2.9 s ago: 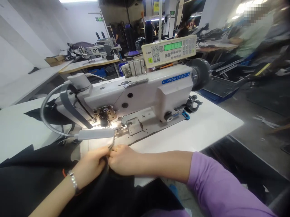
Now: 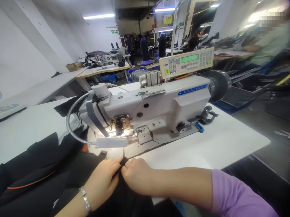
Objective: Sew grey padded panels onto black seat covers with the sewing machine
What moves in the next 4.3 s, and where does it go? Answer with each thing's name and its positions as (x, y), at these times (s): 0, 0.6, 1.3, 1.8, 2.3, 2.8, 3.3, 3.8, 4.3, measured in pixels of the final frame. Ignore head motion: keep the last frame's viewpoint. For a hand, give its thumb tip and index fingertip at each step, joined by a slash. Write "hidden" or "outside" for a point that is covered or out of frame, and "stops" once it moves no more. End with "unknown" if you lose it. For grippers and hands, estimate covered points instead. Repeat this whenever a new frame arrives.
black seat cover with orange trim: (61, 184) (63, 174) (54, 209) (62, 209) (59, 204) (63, 200) (71, 174) (70, 169) (65, 177)
left hand: (115, 172)/(124, 166) (117, 161)/(121, 159) (117, 169)/(120, 167) (120, 169)/(124, 162) (117, 167)/(121, 162) (119, 169)/(122, 167) (120, 158)/(124, 154) (119, 153)/(122, 150) (121, 150)/(123, 149)
right hand: (127, 173)/(127, 175) (126, 167)/(125, 166) (130, 165)/(130, 165) (129, 165)/(123, 157) (131, 165)/(130, 165) (131, 167)/(130, 167) (129, 160)/(128, 159) (129, 155)/(127, 153) (132, 158)/(129, 154)

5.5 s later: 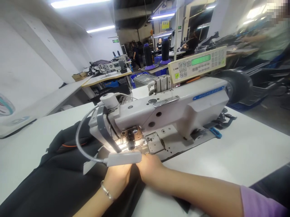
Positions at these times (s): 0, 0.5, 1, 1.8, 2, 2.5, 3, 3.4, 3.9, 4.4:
black seat cover with orange trim: (72, 184) (51, 199) (62, 216) (65, 186) (65, 185) (63, 186) (61, 188) (61, 188) (59, 182) (70, 187)
left hand: (128, 163)/(135, 158) (125, 167)/(123, 164) (132, 167)/(132, 161) (127, 163)/(131, 159) (127, 164)/(130, 158) (127, 164)/(131, 158) (127, 164)/(130, 162) (127, 163)/(129, 164) (125, 152)/(125, 155) (129, 154)/(128, 158)
right hand: (139, 167)/(136, 163) (140, 169)/(139, 166) (140, 168)/(140, 167) (137, 173)/(137, 172) (138, 174)/(137, 173) (138, 175)/(138, 173) (139, 174)/(138, 174) (138, 173)/(138, 173) (139, 175)/(137, 172) (139, 177)/(137, 173)

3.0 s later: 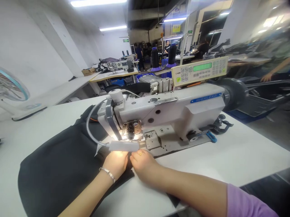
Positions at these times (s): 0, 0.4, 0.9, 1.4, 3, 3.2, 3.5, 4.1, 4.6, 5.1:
black seat cover with orange trim: (68, 166) (68, 165) (67, 160) (76, 165) (81, 138) (86, 132) (85, 135) (74, 149) (76, 149) (74, 147)
left hand: (125, 155)/(128, 154) (125, 154)/(127, 156) (124, 144)/(124, 148) (128, 147)/(126, 151) unknown
right hand: (135, 165)/(134, 165) (134, 164)/(134, 165) (134, 166)/(134, 164) (134, 167)/(133, 164) (126, 167)/(128, 160) (118, 174)/(123, 162) (115, 173)/(121, 162) (115, 172)/(115, 162) (116, 167)/(118, 161) (128, 164)/(123, 161)

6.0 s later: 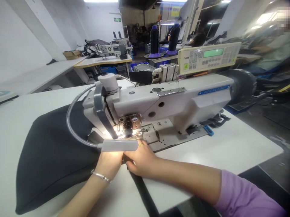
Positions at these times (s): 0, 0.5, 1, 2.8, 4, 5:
black seat cover with orange trim: (59, 151) (58, 153) (56, 153) (55, 152) (59, 141) (57, 137)
left hand: (122, 148)/(125, 148) (120, 149)/(122, 147) (118, 148)/(119, 148) (120, 151)/(122, 155) (120, 149)/(125, 144) (122, 149)/(126, 141)
right hand: (128, 162)/(128, 158) (128, 163)/(127, 157) (127, 163)/(127, 156) (128, 163)/(125, 161) (124, 158)/(121, 144) (124, 157)/(120, 147)

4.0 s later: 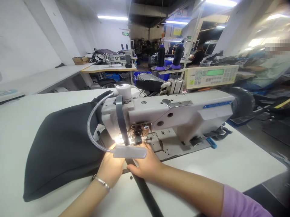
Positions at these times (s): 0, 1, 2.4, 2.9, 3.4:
black seat cover with orange trim: (68, 145) (66, 140) hidden outside hidden
right hand: (128, 166)/(126, 152) (129, 166)/(125, 155) (63, 208)/(80, 187) (67, 192)/(87, 175) (65, 189)/(85, 174)

